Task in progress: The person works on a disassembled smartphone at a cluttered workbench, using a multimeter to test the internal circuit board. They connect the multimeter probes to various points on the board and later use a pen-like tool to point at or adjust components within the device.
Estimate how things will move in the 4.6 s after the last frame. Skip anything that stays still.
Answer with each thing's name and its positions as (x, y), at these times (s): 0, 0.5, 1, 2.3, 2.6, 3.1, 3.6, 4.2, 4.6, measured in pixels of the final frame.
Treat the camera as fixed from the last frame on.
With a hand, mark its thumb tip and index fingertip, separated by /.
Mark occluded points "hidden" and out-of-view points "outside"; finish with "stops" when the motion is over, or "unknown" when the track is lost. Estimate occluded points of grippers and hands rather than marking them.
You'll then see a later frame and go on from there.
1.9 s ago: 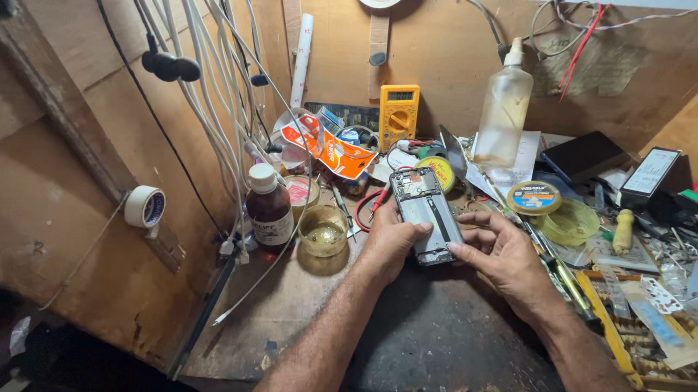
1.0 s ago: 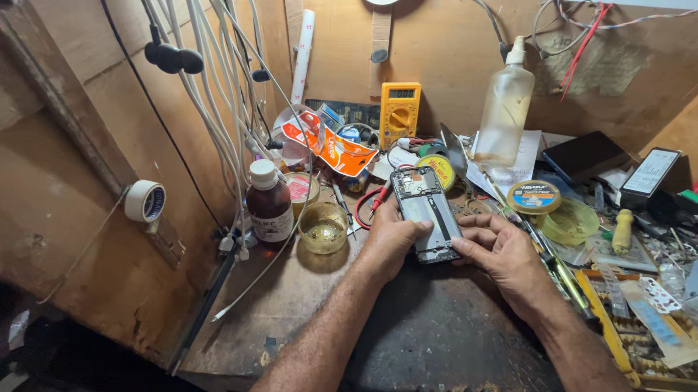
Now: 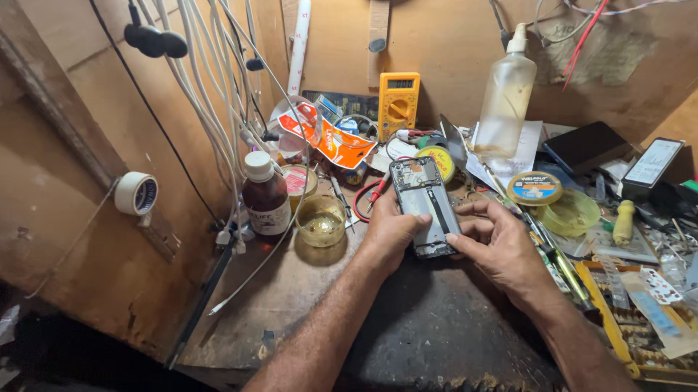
right hand: (451, 239)/(456, 217) (456, 233)/(456, 212) (457, 230)/(462, 204) (459, 236)/(459, 214) (457, 235)/(464, 212) (455, 236)/(464, 208) (454, 237)/(463, 212) stops

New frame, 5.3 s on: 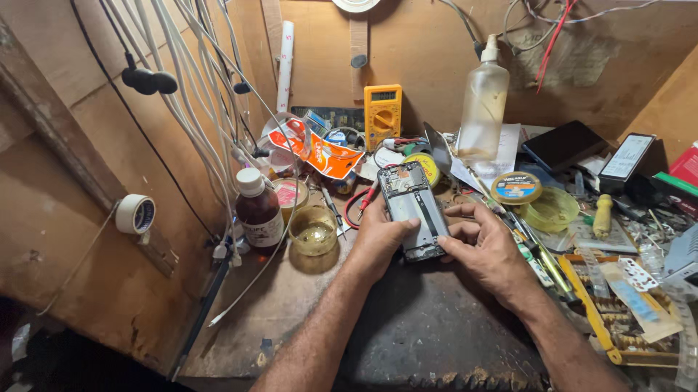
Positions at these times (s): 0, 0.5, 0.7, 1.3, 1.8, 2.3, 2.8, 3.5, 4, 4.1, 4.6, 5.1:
disassembled smartphone: (414, 212) (414, 212) (415, 213) (419, 221) (417, 229) (416, 230) stops
left hand: (416, 222)/(414, 191) (417, 222)/(413, 189) (417, 222)/(415, 191) (404, 200)/(404, 184) (402, 205)/(407, 191) (401, 205)/(408, 189) (403, 209)/(409, 192) stops
right hand: (440, 239)/(444, 217) (442, 241)/(443, 216) (441, 240)/(445, 213) (446, 234)/(448, 211) (430, 237)/(428, 201) (431, 236)/(424, 204) (430, 243)/(423, 211) (430, 223)/(426, 193) (416, 220)/(418, 185) (418, 220)/(415, 189) (418, 228)/(410, 194) (417, 229)/(410, 194)

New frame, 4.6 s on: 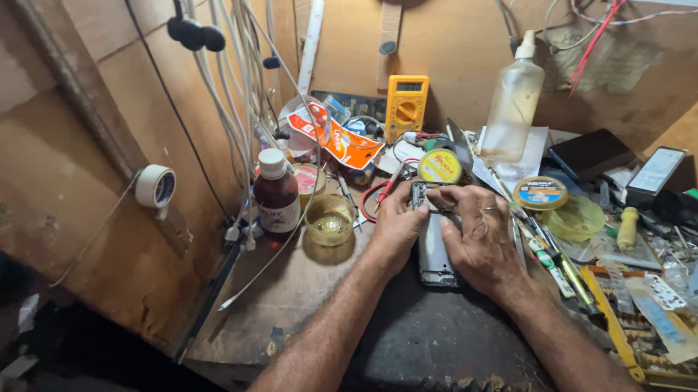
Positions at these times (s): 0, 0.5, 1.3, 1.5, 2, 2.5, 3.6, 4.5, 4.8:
disassembled smartphone: (438, 234) (442, 233) (448, 233) (450, 230) (445, 220) (443, 223) (455, 230) (466, 250) (466, 250)
left hand: (428, 210)/(433, 185) (432, 206)/(437, 180) (430, 207)/(436, 178) (430, 205)/(428, 182) (426, 199)/(426, 179) (430, 197)/(424, 180) (428, 202)/(409, 186) (466, 226)/(464, 223) (458, 234)/(459, 232)
right hand: (445, 226)/(439, 191) (443, 227)/(439, 190) (488, 199)/(492, 204) (478, 200)/(484, 208) (497, 204)/(491, 207) (468, 219)/(465, 218) (484, 210)/(487, 209) stops

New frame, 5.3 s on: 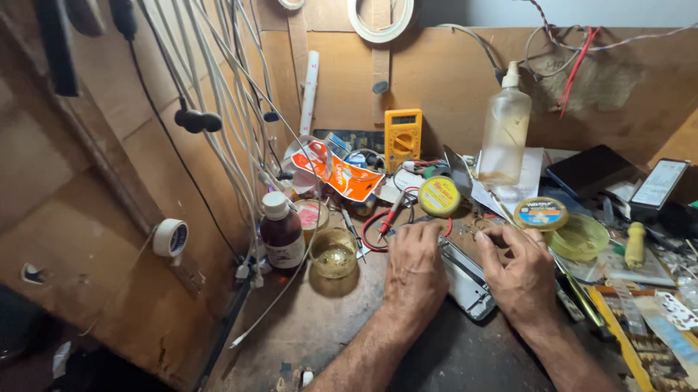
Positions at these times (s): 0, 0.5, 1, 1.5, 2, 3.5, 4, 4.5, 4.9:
left hand: (431, 257)/(438, 226) (419, 247)/(423, 229) (426, 225)/(411, 209) (423, 232)/(415, 209) stops
right hand: (478, 238)/(486, 236) (449, 294)/(471, 251) (446, 291)/(487, 240) (461, 235)/(460, 240) (453, 239)/(456, 247) stops

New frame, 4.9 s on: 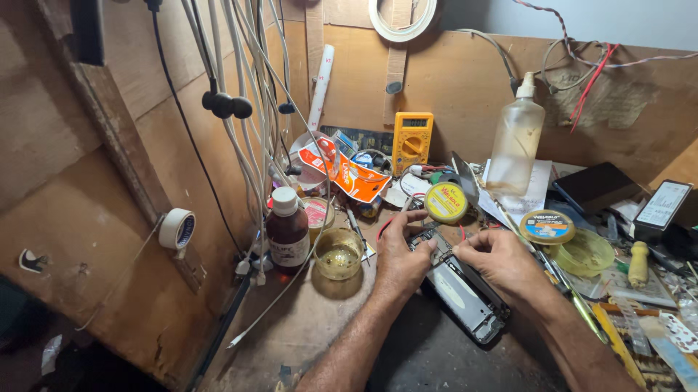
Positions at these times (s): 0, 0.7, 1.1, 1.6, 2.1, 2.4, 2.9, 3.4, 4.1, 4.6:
left hand: (433, 242)/(424, 214) (436, 244)/(428, 219) (446, 252)/(435, 226) (444, 250)/(435, 229) (446, 250)/(435, 228) (441, 251)/(434, 228) stops

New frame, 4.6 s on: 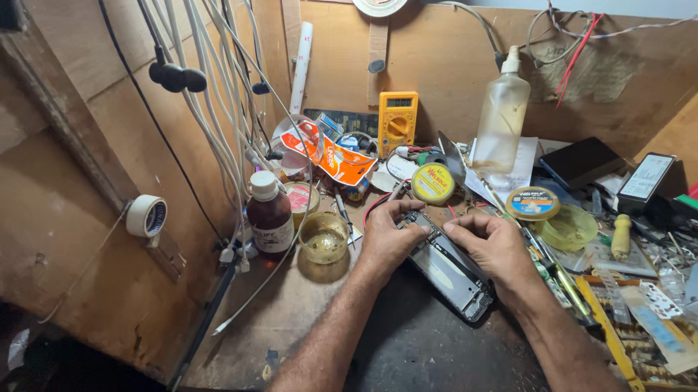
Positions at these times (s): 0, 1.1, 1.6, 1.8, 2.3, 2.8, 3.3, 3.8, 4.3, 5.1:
left hand: (426, 229)/(421, 206) (428, 234)/(432, 218) (434, 225)/(428, 228) (436, 225)/(429, 234) (435, 224)/(427, 229) (436, 226)/(427, 230) (422, 227)/(413, 197) stops
right hand: (448, 228)/(444, 230) (458, 225)/(457, 226) (448, 233)/(464, 212) (447, 234)/(465, 212) (450, 227)/(450, 227) (444, 231)/(443, 235) (445, 223)/(449, 235) (442, 225)/(446, 232) stops

